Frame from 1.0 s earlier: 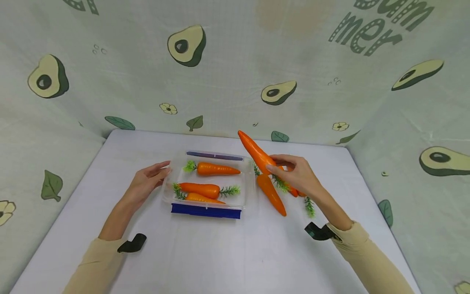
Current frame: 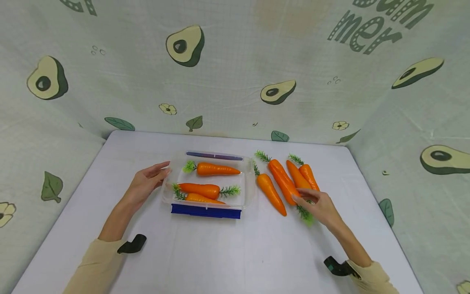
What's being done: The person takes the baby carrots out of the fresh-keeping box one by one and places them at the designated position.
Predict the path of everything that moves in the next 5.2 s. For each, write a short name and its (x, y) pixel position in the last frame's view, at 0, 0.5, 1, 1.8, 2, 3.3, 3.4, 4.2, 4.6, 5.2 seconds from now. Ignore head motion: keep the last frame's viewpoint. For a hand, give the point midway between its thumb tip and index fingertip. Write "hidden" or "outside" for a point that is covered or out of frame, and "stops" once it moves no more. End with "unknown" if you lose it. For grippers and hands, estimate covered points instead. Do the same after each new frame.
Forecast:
orange toy carrot with green top: (201, 189) (201, 189) (201, 189) (201, 189) (201, 189) (213, 173) (216, 170) (258, 162) (273, 174) (275, 201)
right hand: (299, 196) (296, 201) (288, 188) (238, 174) (227, 177) (221, 179) (225, 176) (268, 172) (283, 186) (283, 207)

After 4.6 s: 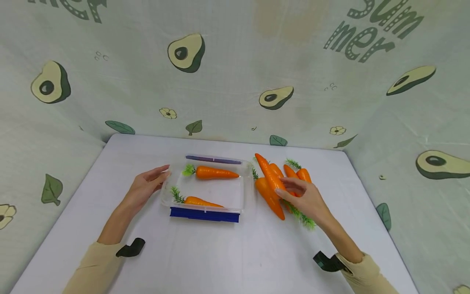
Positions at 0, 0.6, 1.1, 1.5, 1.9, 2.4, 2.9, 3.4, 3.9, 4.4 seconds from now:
orange toy carrot with green top: (270, 176) (272, 203) (271, 215) stops
right hand: (281, 189) (281, 210) (275, 223) (276, 222) (278, 211) (272, 194) (256, 184) (234, 182) (215, 188) (202, 199)

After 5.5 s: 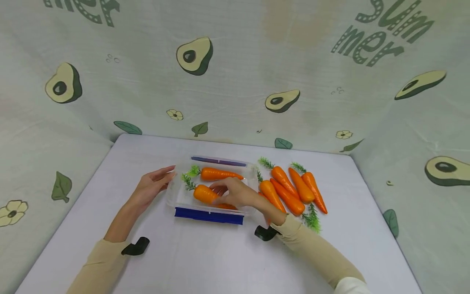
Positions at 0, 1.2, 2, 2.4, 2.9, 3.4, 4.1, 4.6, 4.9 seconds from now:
light orange toy carrot with green top: (212, 198) (256, 177) (300, 192) (319, 202) (336, 217) (338, 222) (340, 222) stops
right hand: (210, 198) (257, 171) (301, 184) (321, 196) (339, 211) (343, 218) (344, 218) (341, 205) (331, 196)

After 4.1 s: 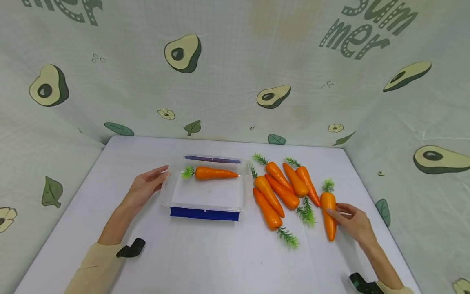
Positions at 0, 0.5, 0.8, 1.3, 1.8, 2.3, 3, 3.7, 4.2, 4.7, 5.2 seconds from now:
right hand: (337, 210) (333, 198) (324, 190) (304, 174) (278, 165) (248, 162) (220, 172) (215, 177) (216, 177) (217, 179) (221, 173)

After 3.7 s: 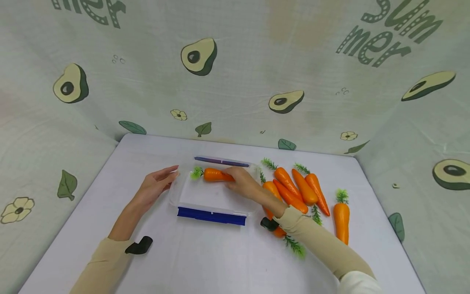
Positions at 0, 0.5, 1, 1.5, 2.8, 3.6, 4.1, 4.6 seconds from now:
orange toy carrot with green top: (222, 176) (221, 177) (223, 179) (227, 171) (280, 165) (309, 185) (321, 202) hidden
right hand: (224, 179) (225, 179) (226, 181) (231, 175) (283, 168) (314, 189) (325, 205) unknown

